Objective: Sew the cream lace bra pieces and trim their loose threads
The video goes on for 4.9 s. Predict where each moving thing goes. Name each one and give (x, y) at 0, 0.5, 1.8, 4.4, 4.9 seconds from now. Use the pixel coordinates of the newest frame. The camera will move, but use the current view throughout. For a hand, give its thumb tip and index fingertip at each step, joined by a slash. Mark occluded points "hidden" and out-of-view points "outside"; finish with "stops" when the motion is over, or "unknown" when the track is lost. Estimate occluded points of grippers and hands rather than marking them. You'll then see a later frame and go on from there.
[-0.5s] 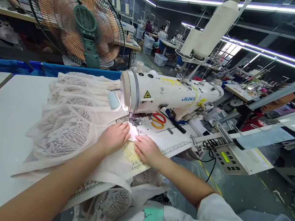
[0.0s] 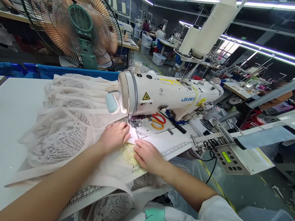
cream lace bra piece: (76, 144) (76, 144) (78, 142) (75, 158) (82, 150)
left hand: (129, 133)/(128, 130) (128, 136)/(129, 130) (117, 137)/(128, 135) unknown
right hand: (134, 156)/(133, 150) (134, 156)/(132, 150) (132, 150)/(129, 147) (127, 146)/(129, 143) (117, 153)/(119, 138)

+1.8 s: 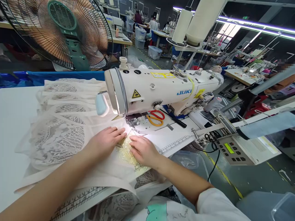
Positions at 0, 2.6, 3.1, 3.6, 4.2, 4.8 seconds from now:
cream lace bra piece: (74, 147) (75, 162) (81, 153) (80, 151) (79, 149) (77, 147)
right hand: (131, 150)/(128, 147) (126, 146)/(127, 143) (116, 154)/(117, 139) (125, 153)/(125, 143) (127, 153)/(126, 143) (128, 150)/(127, 146)

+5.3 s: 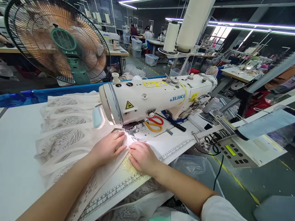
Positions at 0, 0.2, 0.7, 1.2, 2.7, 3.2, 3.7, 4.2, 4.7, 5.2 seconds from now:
cream lace bra piece: (81, 158) (81, 158) (77, 155) (78, 153) (68, 126) stops
cream lace bra piece: (136, 203) (136, 203) (136, 203) (136, 203) (133, 214) outside (105, 182) (83, 178) (75, 172) (71, 172)
left hand: (126, 146)/(126, 139) (126, 145)/(126, 139) (125, 140)/(125, 136) (123, 148)/(128, 143) unknown
right hand: (128, 159)/(128, 155) (129, 158)/(128, 154) (127, 158)/(126, 148) (126, 156)/(126, 144) (146, 209)/(140, 192) outside (143, 165)/(141, 165) (125, 143)/(126, 145) (134, 160)/(132, 155) (135, 165)/(131, 159)

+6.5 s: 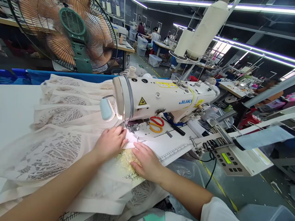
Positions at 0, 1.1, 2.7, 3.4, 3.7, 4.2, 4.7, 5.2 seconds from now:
cream lace bra piece: (65, 161) (66, 159) (70, 146) (75, 159) (63, 177) (69, 162) (74, 160) (74, 162)
left hand: (126, 138)/(125, 134) (122, 149)/(127, 145) (120, 134)/(122, 130) (39, 154)/(50, 143) (54, 145)/(53, 144) (124, 127)/(122, 127) (123, 141)/(123, 136) (124, 140)/(127, 134)
right hand: (131, 164)/(130, 152) (132, 157)/(128, 152) (131, 156)/(129, 152) (134, 171)/(131, 173) (140, 153)/(144, 155) (120, 156)/(124, 150) (117, 162)/(118, 147) (122, 157)/(122, 145)

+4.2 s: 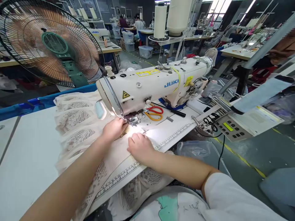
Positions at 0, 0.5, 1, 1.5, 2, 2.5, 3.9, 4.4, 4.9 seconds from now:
cream lace bra piece: (90, 160) (93, 157) (94, 159) (93, 158) (91, 152) (86, 151) (91, 141) stops
cream lace bra piece: (141, 187) (141, 187) (141, 187) (141, 187) (141, 187) (141, 187) (149, 183) (148, 187) (148, 189)
left hand: (125, 123)/(125, 124) (126, 134)/(127, 131) (127, 134)/(129, 128) (127, 133)/(130, 129) (126, 128)/(126, 127) (120, 136)/(128, 134) (120, 216)/outside (131, 209)/(139, 196) (133, 213)/(138, 194)
right hand: (128, 147)/(130, 142) (126, 152)/(124, 140) (129, 147)/(128, 138) (131, 143)/(132, 140) (131, 141)/(131, 136) (131, 138)/(129, 133) (163, 170)/(163, 170) (158, 161)/(156, 159) (162, 173)/(167, 176)

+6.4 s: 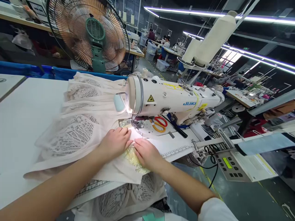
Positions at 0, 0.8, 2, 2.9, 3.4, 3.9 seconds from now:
cream lace bra piece: (88, 146) (87, 143) (91, 140) (93, 140) (88, 153) (95, 153)
left hand: (130, 141)/(129, 136) (132, 134)/(130, 131) (119, 132)/(129, 131) (108, 127)/(117, 125) unknown
right hand: (135, 151)/(132, 146) (134, 154)/(132, 146) (132, 155)/(131, 149) (119, 173)/(120, 167) (141, 166)/(131, 159) (149, 137)/(147, 138)

